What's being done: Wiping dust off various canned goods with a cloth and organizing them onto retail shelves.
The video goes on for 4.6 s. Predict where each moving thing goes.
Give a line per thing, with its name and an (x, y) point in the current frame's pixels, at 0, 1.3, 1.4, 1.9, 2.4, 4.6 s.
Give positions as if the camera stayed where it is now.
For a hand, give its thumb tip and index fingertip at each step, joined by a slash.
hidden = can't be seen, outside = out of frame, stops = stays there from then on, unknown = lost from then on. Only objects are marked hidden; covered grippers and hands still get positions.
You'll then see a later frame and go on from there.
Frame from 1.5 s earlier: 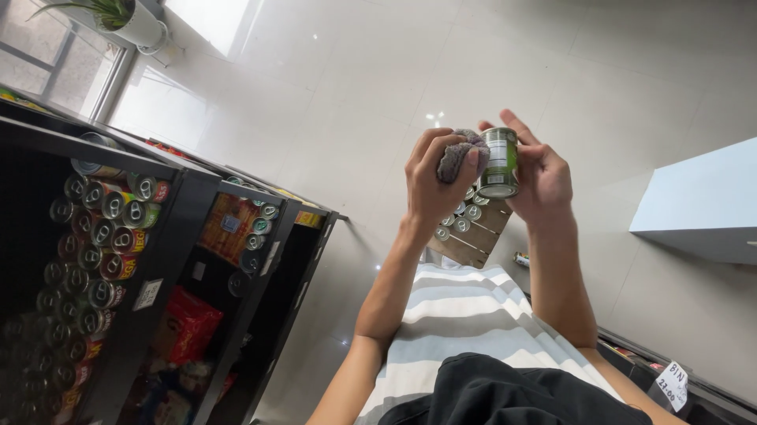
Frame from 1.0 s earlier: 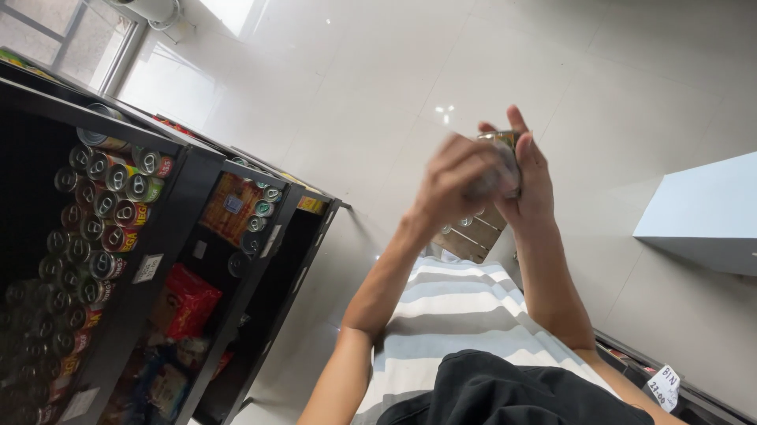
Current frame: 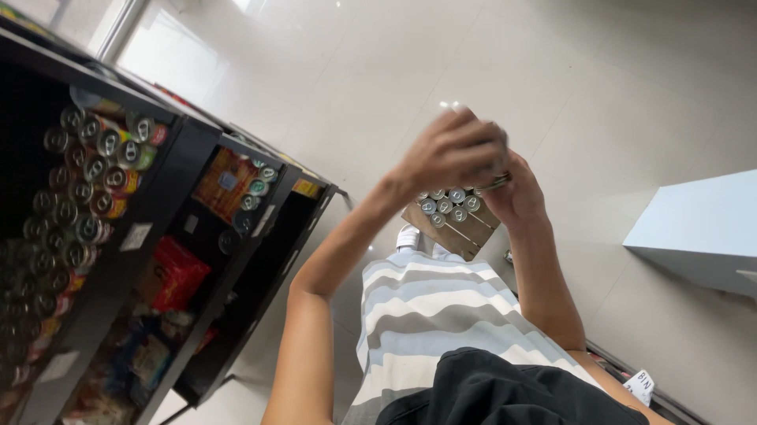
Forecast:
gray-purple cloth: (487, 151) (45, 314) (33, 319) (21, 318) (14, 318) (315, 208)
green Vinta can: (492, 177) (116, 299) (84, 291) outside outside hidden
green Vinta can: hidden (357, 300) (357, 300) (357, 300) hidden (532, 166)
left hand: (499, 169)/(492, 159) (24, 311)/(33, 307) (19, 317)/(20, 311) (9, 318)/(21, 315) (8, 317)/(14, 313) (314, 194)/(309, 192)
right hand: (510, 150)/(490, 146) (116, 315)/(101, 269) (87, 305)/(68, 264) outside outside (516, 184)/(532, 173)

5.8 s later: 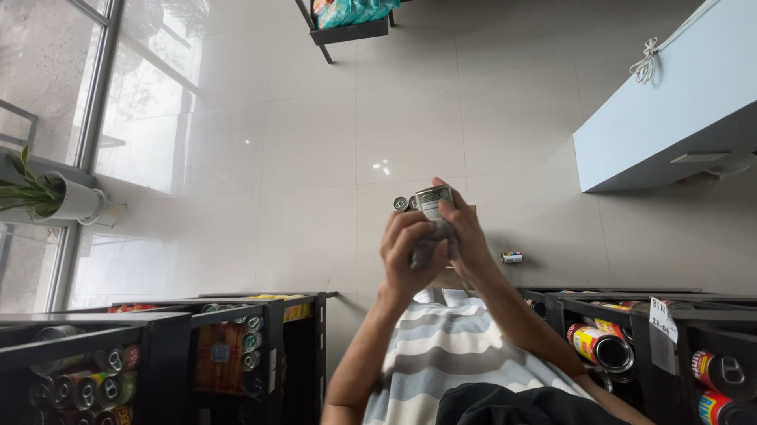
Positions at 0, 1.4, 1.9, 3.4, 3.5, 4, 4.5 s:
gray-purple cloth: (428, 246) (421, 240) (399, 217) outside outside outside outside
green Vinta can: (435, 209) (455, 217) (424, 192) (249, 396) outside outside outside
left hand: (433, 234)/(421, 221) (404, 228)/(404, 222) (392, 205)/(385, 198) outside outside outside outside
right hand: (444, 210)/(432, 189) (468, 200)/(432, 192) (453, 199)/(426, 166) (244, 384)/(222, 365) outside/(180, 409) outside outside

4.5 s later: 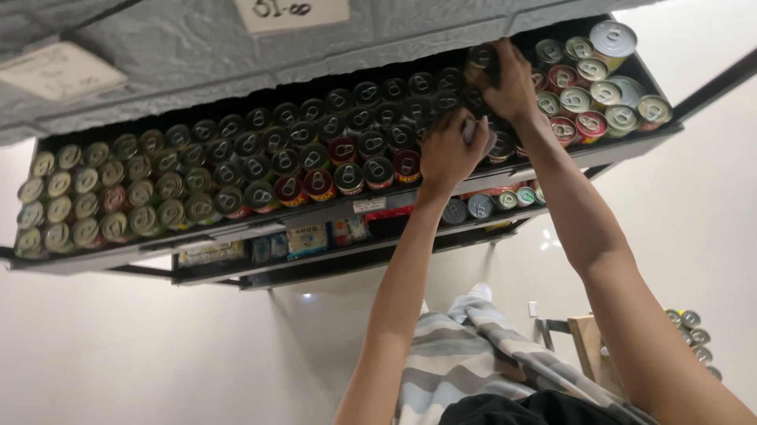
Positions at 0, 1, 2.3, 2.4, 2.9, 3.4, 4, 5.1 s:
gray-purple cloth: (478, 133) (550, 179) outside outside outside outside outside (671, 238)
blue 555 tuna can: hidden hidden outside outside outside outside outside (746, 232)
left hand: (486, 122)/(472, 128) (562, 166)/(555, 161) outside outside outside outside outside (674, 228)/(666, 222)
right hand: (479, 73)/(487, 45) (691, 296)/(684, 278) outside outside outside outside outside (731, 236)/outside

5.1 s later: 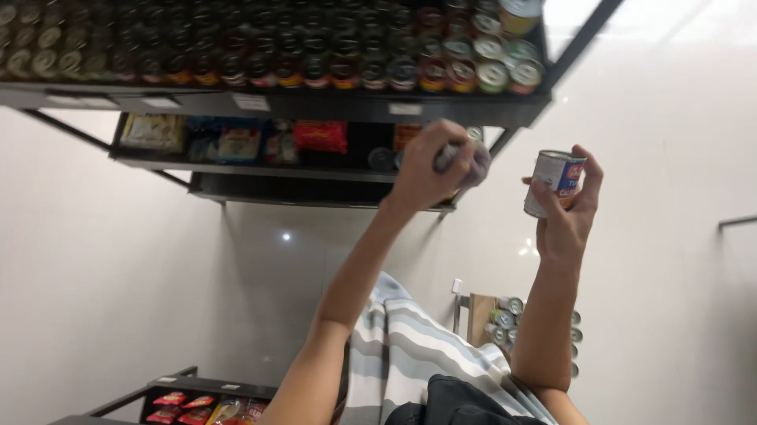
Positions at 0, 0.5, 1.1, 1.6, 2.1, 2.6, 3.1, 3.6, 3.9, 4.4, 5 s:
gray-purple cloth: (466, 161) (353, 58) (351, 60) (352, 60) (351, 60) (353, 58) (354, 62) (353, 59) (351, 56) (355, 62) (393, 127)
blue 555 tuna can: (552, 184) (412, 37) (404, 28) (407, 14) outside outside outside outside outside (422, 6) hidden
left hand: (470, 151)/(466, 145) (356, 43)/(352, 48) (353, 46)/(349, 50) (354, 45)/(349, 46) (353, 42)/(350, 47) (354, 43)/(351, 46) (353, 45)/(350, 48) (354, 44)/(350, 48) (351, 40)/(348, 44) (355, 47)/(353, 50) (396, 112)/(397, 108)
right hand: (535, 182)/(577, 149) (394, 50)/(430, 6) (388, 41)/outside (393, 25)/outside outside outside outside outside outside (418, 8)/outside (512, 142)/(513, 129)

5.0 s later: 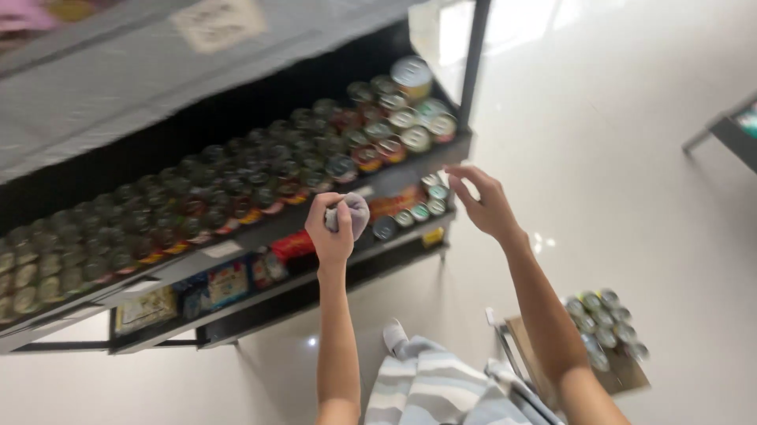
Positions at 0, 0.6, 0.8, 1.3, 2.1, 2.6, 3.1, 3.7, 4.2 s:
gray-purple cloth: (349, 215) (581, 335) (596, 340) (571, 333) (282, 355) outside outside outside outside
green can with red logo: hidden (601, 355) (601, 355) (616, 357) (306, 368) outside outside outside outside
left hand: (346, 202)/(345, 198) (583, 321)/(577, 322) (600, 330)/(594, 330) (575, 321)/(568, 322) (272, 338)/(275, 340) outside outside outside outside
right hand: (454, 181)/(449, 170) (611, 382)/(620, 381) (587, 377)/(611, 368) (603, 365)/(623, 351) (303, 383)/(294, 331) outside outside outside outside

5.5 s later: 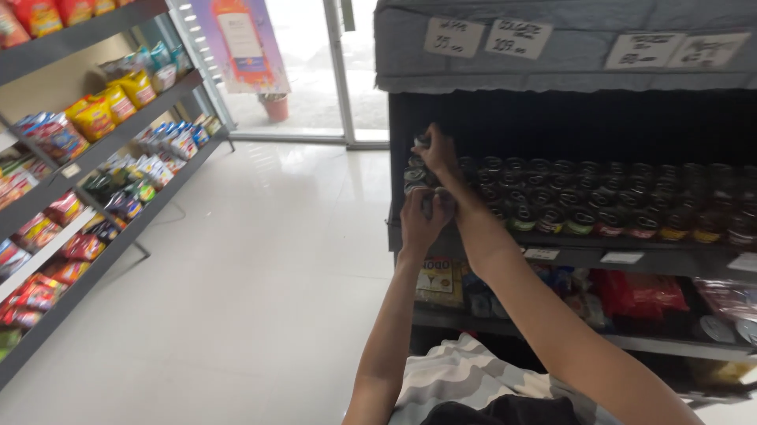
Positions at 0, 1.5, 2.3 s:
left hand: (437, 197)/(433, 191) (438, 198)/(433, 194) (445, 208)/(444, 205)
right hand: (412, 147)/(430, 134) (416, 156)/(431, 156) (457, 157)/(457, 159)

